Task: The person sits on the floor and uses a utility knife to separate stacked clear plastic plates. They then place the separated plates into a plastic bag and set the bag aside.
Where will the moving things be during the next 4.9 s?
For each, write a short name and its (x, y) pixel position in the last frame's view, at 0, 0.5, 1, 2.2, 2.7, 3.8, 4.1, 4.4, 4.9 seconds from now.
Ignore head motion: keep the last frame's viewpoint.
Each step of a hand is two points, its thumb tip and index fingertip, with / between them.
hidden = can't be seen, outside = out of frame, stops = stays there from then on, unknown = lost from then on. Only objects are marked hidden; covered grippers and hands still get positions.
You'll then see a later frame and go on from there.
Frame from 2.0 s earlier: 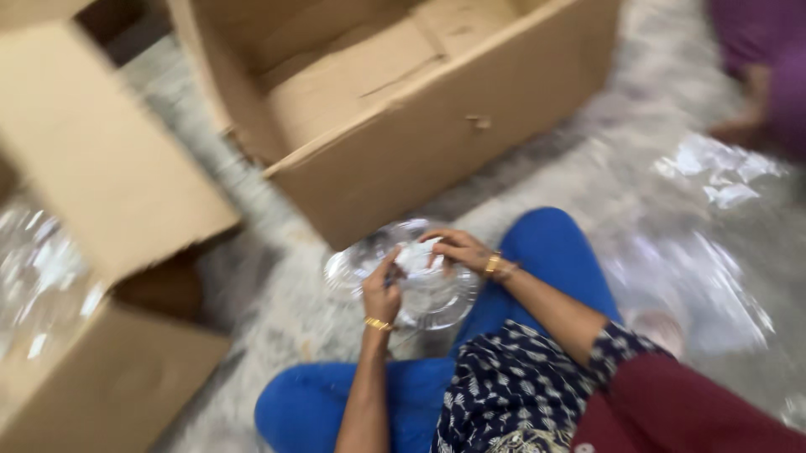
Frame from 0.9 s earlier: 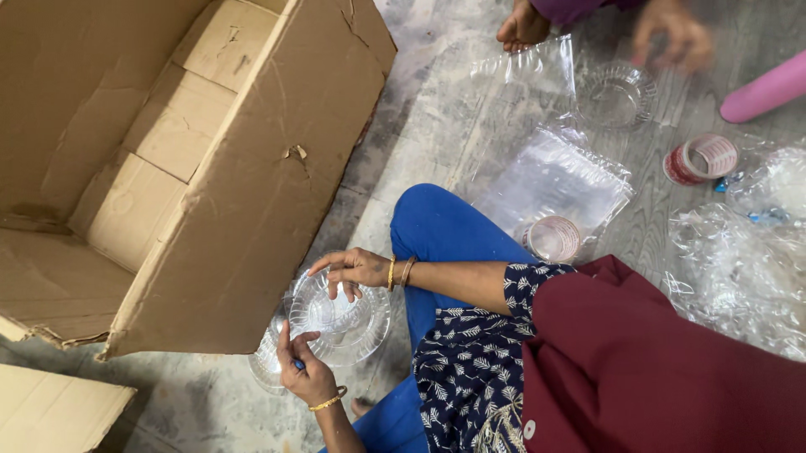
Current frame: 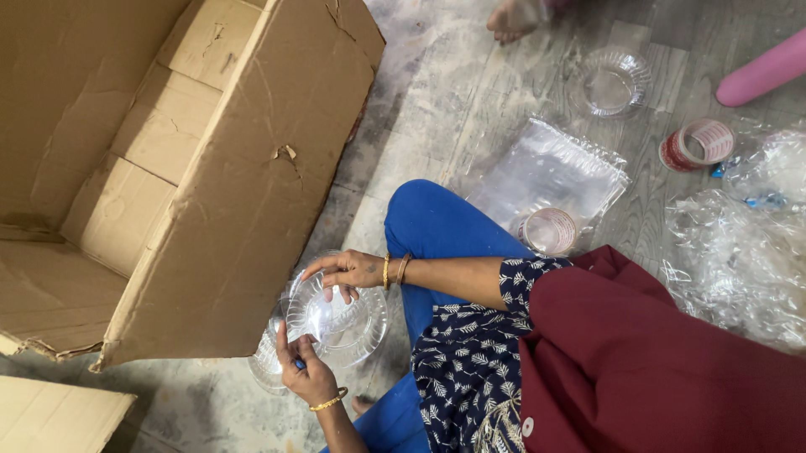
blue utility knife: (298, 364) (296, 365) (301, 361) (335, 299) (336, 290) (335, 304) (336, 304) (338, 303) (313, 358)
stack of clear plastic bags: (548, 181) (548, 181) (548, 181) (548, 181) (548, 181) (548, 181) (548, 181) (548, 181) (538, 165)
clear plastic plate: (332, 313) (334, 318) (337, 315) (370, 272) (370, 267) (374, 272) (376, 272) (360, 261) (342, 303)
left hand: (303, 339)/(280, 323) (303, 341)/(280, 325) (307, 336)/(284, 321) (333, 285)/(323, 271) (337, 276)/(324, 265) (342, 284)/(337, 277) (343, 281)/(335, 274) (342, 270)/(336, 274) (320, 329)/(317, 331)
right hand: (325, 282)/(304, 277) (324, 290)/(302, 285) (328, 290)/(306, 282) (358, 247)/(339, 242) (358, 240)/(337, 239) (362, 250)/(344, 252) (364, 249)/(346, 249) (362, 214)/(347, 207) (543, 153)/(584, 98)

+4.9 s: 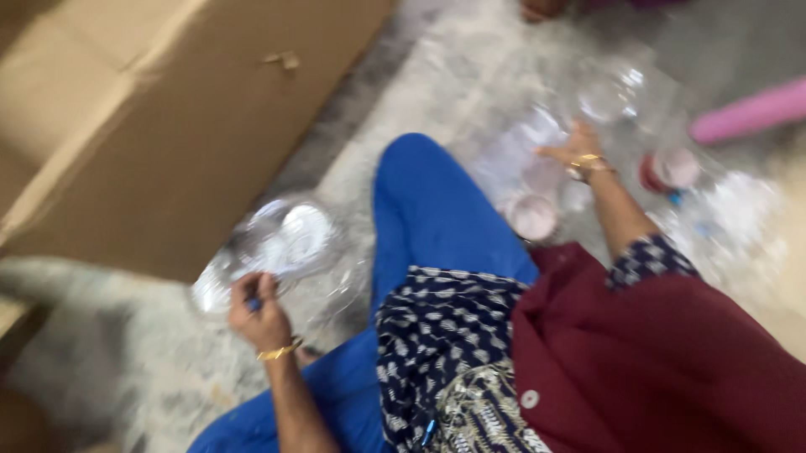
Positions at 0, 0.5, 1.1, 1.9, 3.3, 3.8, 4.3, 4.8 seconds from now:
blue utility knife: (253, 303) (233, 319) (226, 309) (217, 296) (274, 235) (275, 273) (271, 273) (263, 280)
stack of clear plastic bags: (523, 157) (500, 164) (480, 140) (247, 73) outside (484, 77) (470, 103) (479, 108)
clear plastic plate: (296, 252) (284, 248) (283, 249) (277, 255) (311, 201) (311, 236) (299, 250) (322, 245)
left hand: (266, 274)/(262, 276) (245, 289)/(242, 291) (238, 279)/(235, 281) (230, 273)/(228, 272) (285, 203)/(273, 191) (286, 240)/(277, 230) (281, 256)/(272, 245) (271, 256)/(260, 247)
right hand: (524, 149)/(573, 106) (496, 168)/(512, 141) (509, 125)/(506, 113) outside outside (495, 116)/(508, 101) (510, 97)/(553, 82) (343, 194)/(324, 179)

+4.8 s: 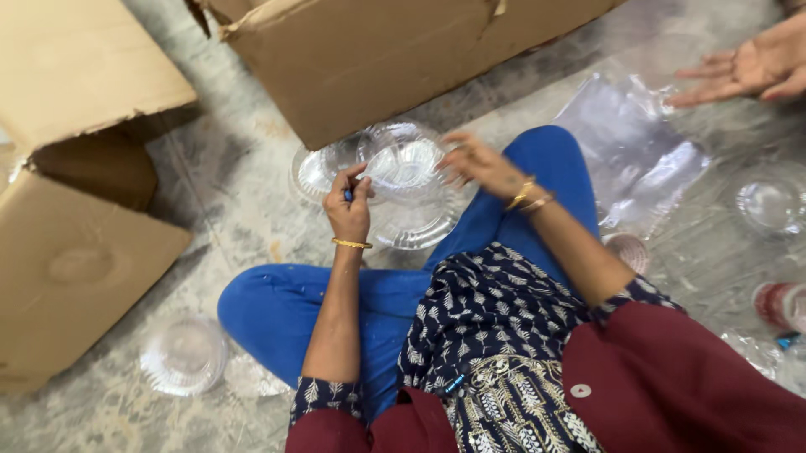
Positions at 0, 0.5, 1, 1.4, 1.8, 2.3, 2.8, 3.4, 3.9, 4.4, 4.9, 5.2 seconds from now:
blue utility knife: (349, 195) (361, 195) (364, 202) (366, 202) (371, 196) stops
clear plastic plate: (411, 195) (417, 195) (426, 206) (424, 208) (430, 202) (436, 194) (438, 187) (438, 184) (435, 182) (436, 176) stops
left hand: (365, 180)/(363, 167) (377, 176)/(373, 169) (394, 190)/(377, 188) (395, 194)/(378, 188) (398, 188)/(381, 193) (403, 184)/(385, 198) (410, 179)/(381, 196) (408, 174)/(388, 194) (407, 173)/(386, 194) (408, 175)/(383, 194) (411, 176)/(381, 192) (407, 174)/(388, 196)
right hand: (455, 161)/(445, 141) (446, 168)/(438, 163) (451, 171)/(442, 168) (447, 175)/(438, 172) (446, 170)/(438, 166) (450, 161)/(440, 160) (454, 154)/(443, 153) (457, 150)/(447, 148) (457, 150)/(447, 147) (460, 146)/(451, 142) stops

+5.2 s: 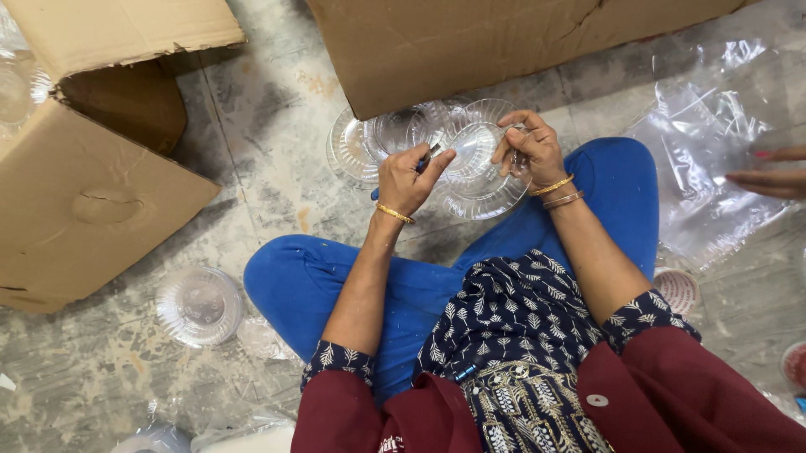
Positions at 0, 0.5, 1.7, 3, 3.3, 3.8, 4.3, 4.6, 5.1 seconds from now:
blue utility knife: (407, 170) (406, 167) (406, 170) (394, 171) (384, 163) (384, 166) (382, 200) (412, 234) (412, 234)
clear plastic plate: (479, 159) (481, 155) (483, 146) (432, 181) (433, 171) (434, 164) (494, 99) (505, 99) (446, 133)
left hand: (451, 154)/(424, 173) (452, 153)/(419, 170) (454, 151)/(422, 170) (379, 163)/(356, 178) (370, 155)/(349, 167) (372, 151)/(352, 165) (413, 192)/(398, 183) (430, 172)/(416, 158) (406, 128)/(408, 123)
right hand: (513, 129)/(503, 122) (512, 128)/(504, 122) (516, 124)/(509, 117) (438, 149)/(426, 143) (434, 144)/(422, 138) (445, 135)/(435, 127) (525, 99)/(523, 94) (541, 97)/(539, 91) (493, 119)/(486, 117)

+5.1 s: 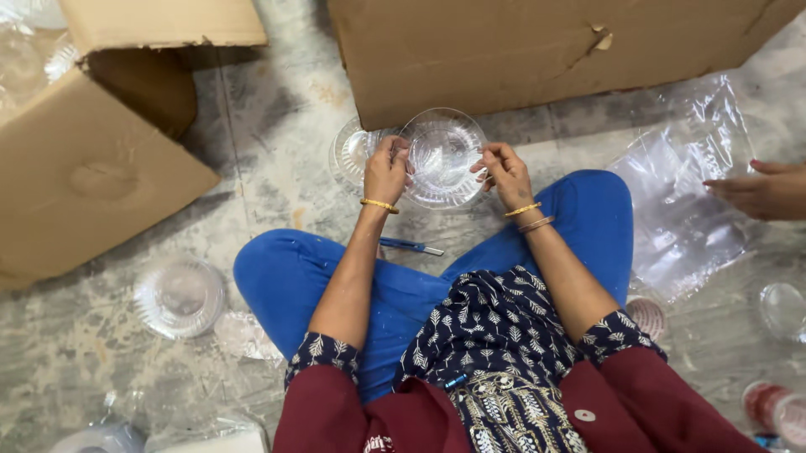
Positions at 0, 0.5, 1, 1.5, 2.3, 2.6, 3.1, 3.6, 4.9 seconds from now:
clear plastic plate: (443, 156) (424, 116) (167, 207) (179, 288) (180, 298) stops
clear plastic plate: hidden hidden (460, 139) (460, 139) (462, 163) (464, 171) (446, 196) (471, 118) (790, 320)
clear plastic plate: hidden hidden (402, 152) (402, 152) (402, 152) (402, 152) (402, 152) (402, 152) (377, 151)
left hand: (405, 150)/(407, 145) (394, 114)/(389, 102) (173, 234)/(152, 234) (192, 252)/(151, 266) (426, 175)/(421, 142) (424, 173)/(413, 139) (406, 189)/(409, 162) (366, 183)/(361, 153) (340, 165)/(323, 148)
right hand: (486, 151)/(480, 149) (493, 147)/(506, 123) (491, 151)/(512, 111) (531, 118)/(541, 89) (494, 167)/(498, 141) (497, 170)/(494, 151) (483, 174)/(466, 176) (504, 141)/(496, 134) (392, 175)/(403, 147)

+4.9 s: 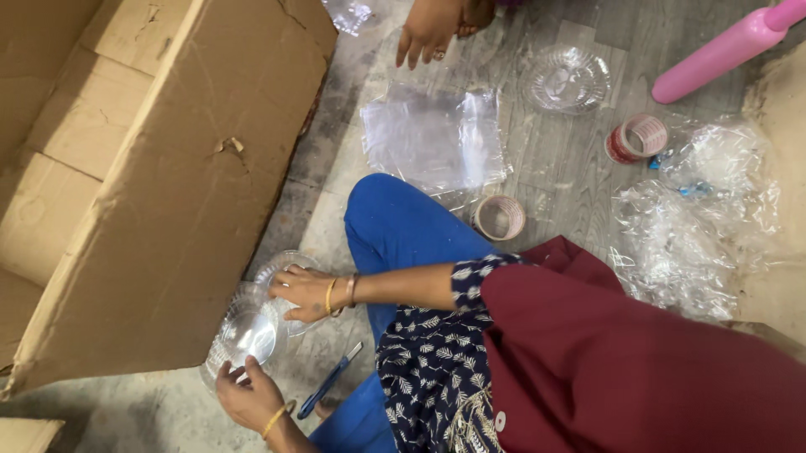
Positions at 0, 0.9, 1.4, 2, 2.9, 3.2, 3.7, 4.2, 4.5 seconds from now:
clear plastic plate: (249, 330) (261, 323) (251, 334) (263, 326) (289, 300) (296, 289) (291, 291) stops
clear plastic plate: (290, 287) (290, 287) (304, 282) (263, 255) (246, 296) (253, 298) (242, 315) stops
left hand: (252, 358)/(229, 365) (260, 356)/(237, 359) (240, 372)/(226, 373) (247, 359)/(240, 357) (285, 334)/(273, 325) (305, 318)/(282, 310) (294, 318)/(275, 308) (314, 314)/(290, 300) (319, 312)/(289, 297)
right hand: (286, 318)/(268, 295) (319, 266)/(295, 233) (322, 260)/(300, 233) (322, 186)/(321, 170) (316, 232)/(316, 221) (319, 227)/(319, 216) (315, 243)/(305, 234) (311, 238)/(302, 234) (309, 239)/(308, 233)

